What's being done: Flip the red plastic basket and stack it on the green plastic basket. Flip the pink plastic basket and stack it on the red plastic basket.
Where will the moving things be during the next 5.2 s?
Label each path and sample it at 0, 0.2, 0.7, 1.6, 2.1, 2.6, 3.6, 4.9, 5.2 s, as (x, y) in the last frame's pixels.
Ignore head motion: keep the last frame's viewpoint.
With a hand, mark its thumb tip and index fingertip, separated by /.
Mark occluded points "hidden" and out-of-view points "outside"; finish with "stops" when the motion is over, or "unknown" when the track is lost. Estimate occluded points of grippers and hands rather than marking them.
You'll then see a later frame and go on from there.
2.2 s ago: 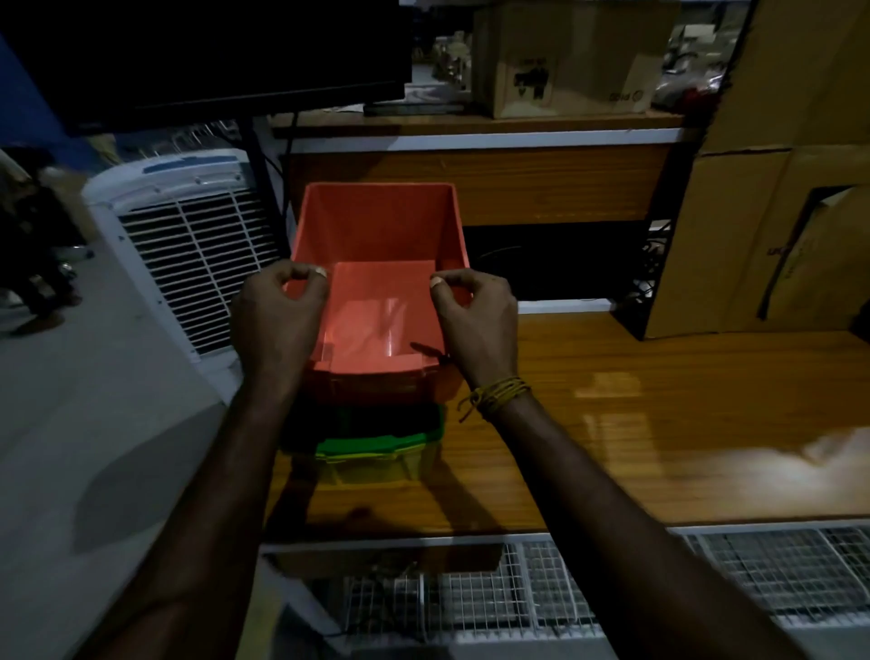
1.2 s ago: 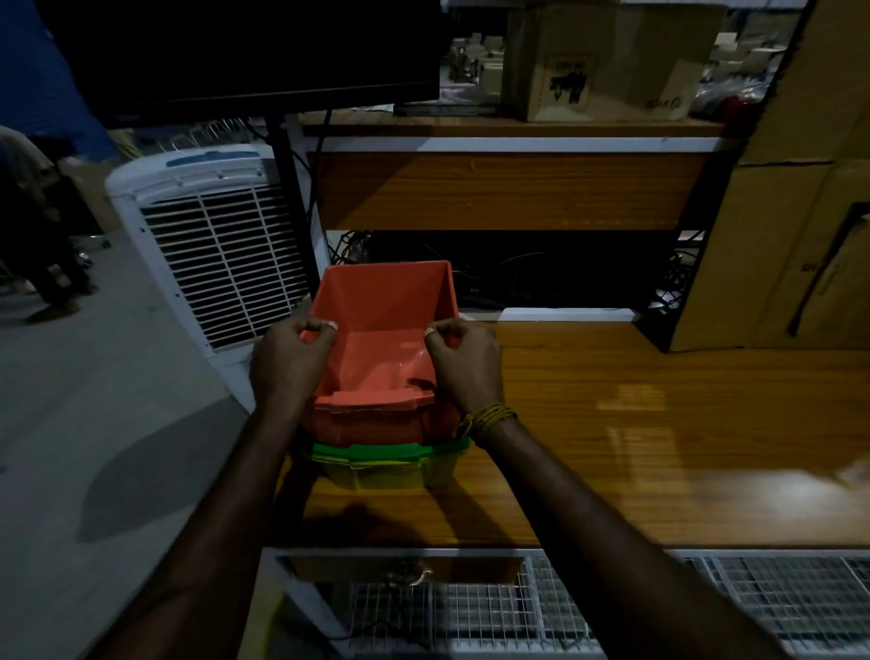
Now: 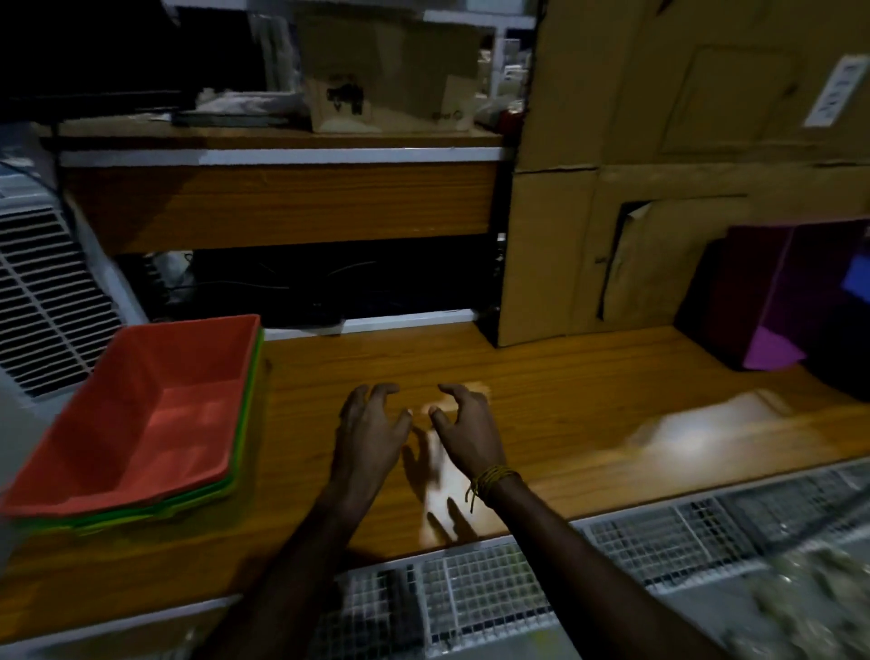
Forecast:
pink plastic basket: (782, 293) (782, 293) (782, 293) (782, 293) (787, 285) (777, 277) (684, 350) (553, 416) (524, 400)
left hand: (414, 407)/(402, 382) (491, 410)/(478, 383) (616, 415)/(602, 384) (709, 332)/(701, 304) (759, 275)/(747, 248) (770, 252)/(759, 236) (653, 290)/(655, 307) (532, 448)/(496, 446) (595, 458)/(566, 438)
right hand: (442, 407)/(450, 383) (521, 408)/(528, 385) (634, 415)/(646, 397) (737, 320)/(752, 312) (781, 249)/(793, 243) (791, 267)/(791, 251) (789, 354)/(786, 331) (646, 436)/(636, 420) (594, 450)/(586, 435)

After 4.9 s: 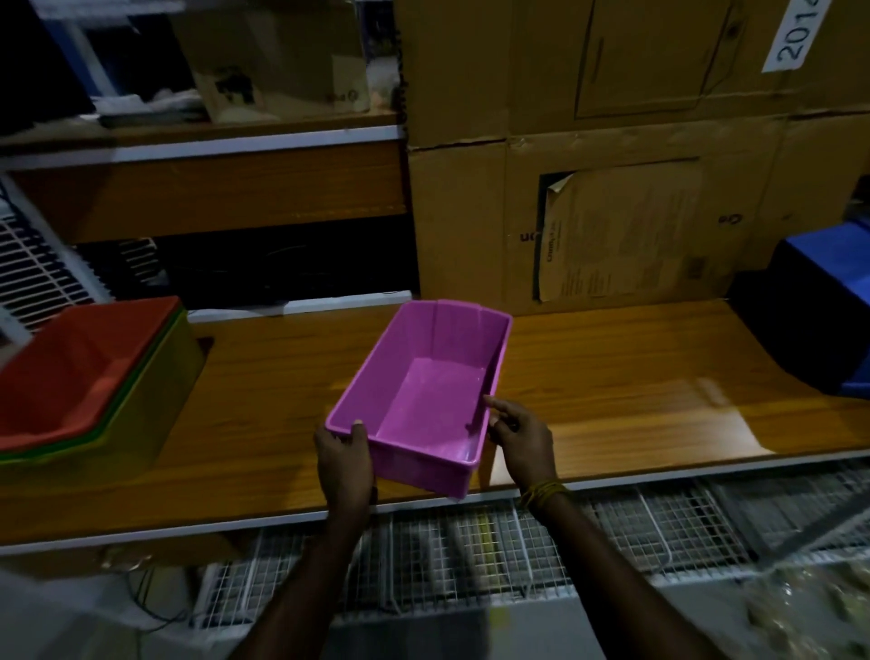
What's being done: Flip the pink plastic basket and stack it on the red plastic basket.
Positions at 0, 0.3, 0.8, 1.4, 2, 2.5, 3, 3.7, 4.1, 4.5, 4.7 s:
pink plastic basket: (428, 395) (382, 378) (332, 388) (302, 393) (336, 400) (330, 403) (306, 377) (295, 380) (291, 387) (288, 385) (296, 382)
left hand: (362, 422)/(338, 419) (405, 434)/(395, 414) (287, 452)/(302, 440) (342, 439)/(346, 426) (321, 439)/(316, 432) (286, 427)/(284, 415) (191, 330)/(220, 323) (211, 371)/(237, 379) (238, 400)/(246, 403) (268, 406)/(268, 394) (277, 394)/(275, 382)
right hand: (490, 417)/(485, 400) (430, 428)/(423, 412) (418, 406)/(417, 397) (385, 421)/(393, 423) (436, 398)/(436, 385) (427, 384)/(417, 385) (422, 288)/(400, 302) (399, 336)/(382, 355) (388, 372)/(371, 390) (362, 374)/(359, 398) (357, 368)/(359, 378)

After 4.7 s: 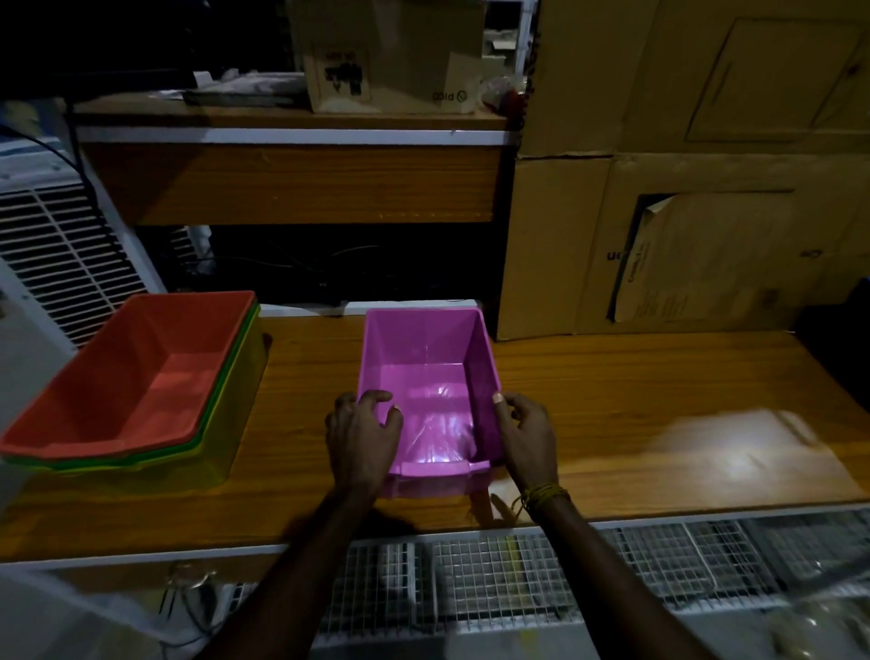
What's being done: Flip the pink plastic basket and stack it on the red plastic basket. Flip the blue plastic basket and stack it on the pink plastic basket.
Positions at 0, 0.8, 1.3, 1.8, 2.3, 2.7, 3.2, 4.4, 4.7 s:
pink plastic basket: (430, 400) (423, 372) (259, 289) (71, 300) (69, 333) (95, 353) (125, 362) hidden hidden
left hand: (393, 409)/(387, 395) (372, 359)/(374, 357) (184, 271)/(190, 272) outside outside (4, 340)/(14, 339) (87, 371)/(84, 362) (673, 439)/(663, 407) (716, 401)/(708, 373)
right hand: (493, 388)/(483, 397) (477, 350)/(468, 355) (323, 279)/(325, 278) (138, 281)/(144, 282) (104, 297)/(114, 298) (140, 337)/(148, 339) (200, 381)/(206, 371) (713, 451)/(722, 432) (752, 409)/(762, 395)

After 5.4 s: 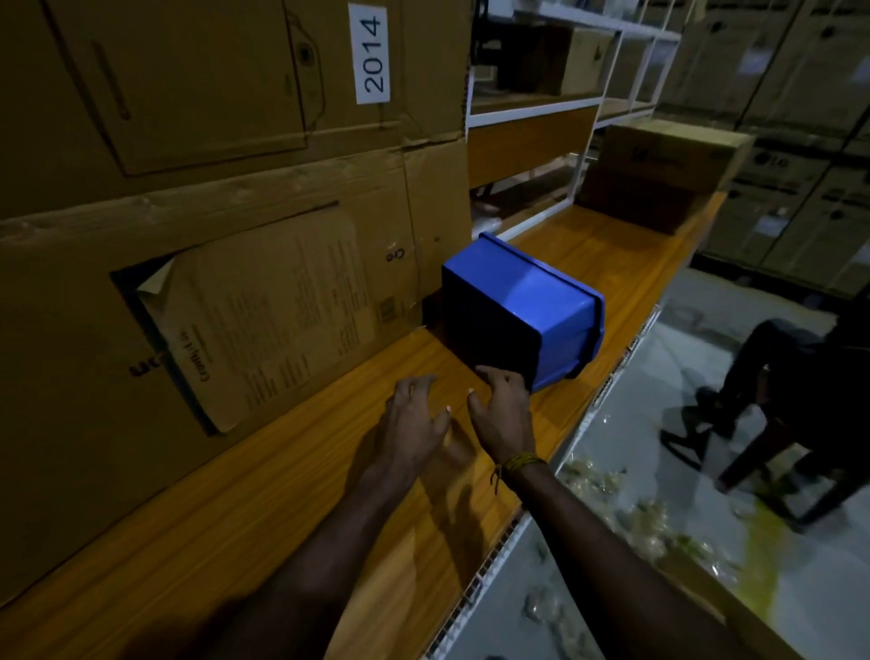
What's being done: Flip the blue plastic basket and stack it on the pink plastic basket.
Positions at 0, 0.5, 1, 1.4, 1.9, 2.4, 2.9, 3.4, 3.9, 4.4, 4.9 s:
blue plastic basket: (522, 313) (526, 307) (511, 310) (483, 331) (438, 380) (361, 473) (284, 567) outside (145, 653) outside outside
left hand: (449, 400)/(436, 368) (522, 321)/(512, 296) (521, 327)/(506, 320) (497, 319)/(487, 284) (451, 371)/(438, 369) (422, 490)/(411, 484) outside/(333, 623) outside outside outside outside
right hand: (473, 386)/(480, 365) (542, 301)/(549, 281) (552, 284)/(561, 275) (532, 300)/(522, 298) (509, 363)/(499, 355) (451, 454)/(465, 428) (360, 600)/(369, 560) (315, 598)/(287, 580) (233, 560)/(218, 550) (187, 506)/(157, 529) outside

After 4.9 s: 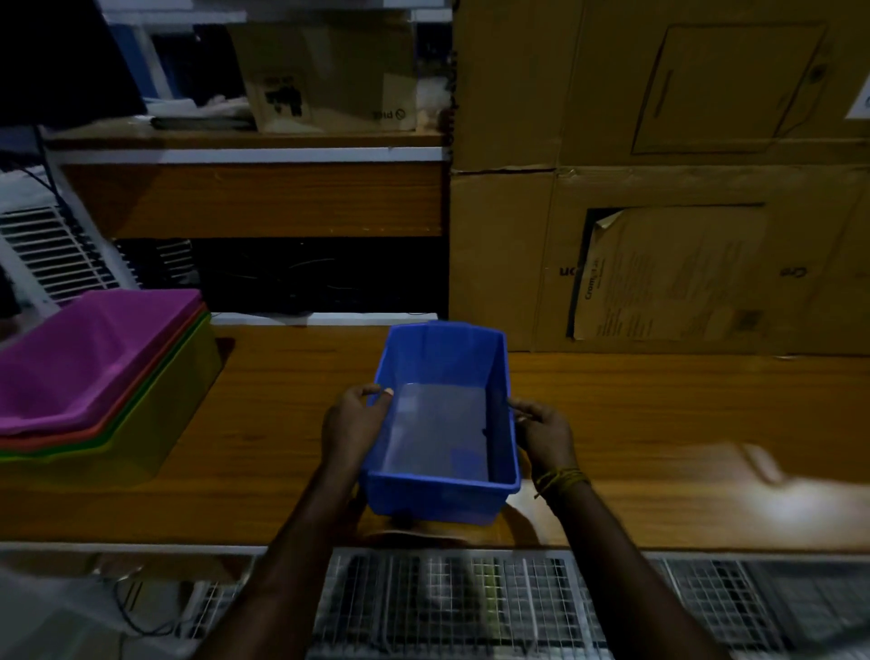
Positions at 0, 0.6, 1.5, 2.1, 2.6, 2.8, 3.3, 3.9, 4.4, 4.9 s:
blue plastic basket: (442, 422) (380, 428) (371, 407) (367, 423) (339, 427) (321, 430) (306, 424) (333, 402) (328, 389) (196, 312)
left hand: (387, 389)/(378, 389) (432, 489)/(437, 475) (376, 463)/(375, 424) (379, 481)/(366, 492) (291, 466)/(300, 455) (260, 409)/(267, 403) (230, 378)/(248, 365) (302, 412)/(294, 392) (298, 386)/(297, 373) (150, 280)/(158, 283)
right hand: (516, 423)/(502, 404) (466, 460)/(451, 434) (441, 440)/(437, 419) (453, 459)/(454, 441) (400, 444)/(413, 431) (408, 401)/(409, 405) (415, 376)/(392, 394) (394, 391)/(388, 414) (362, 375)/(373, 374) (230, 286)/(245, 288)

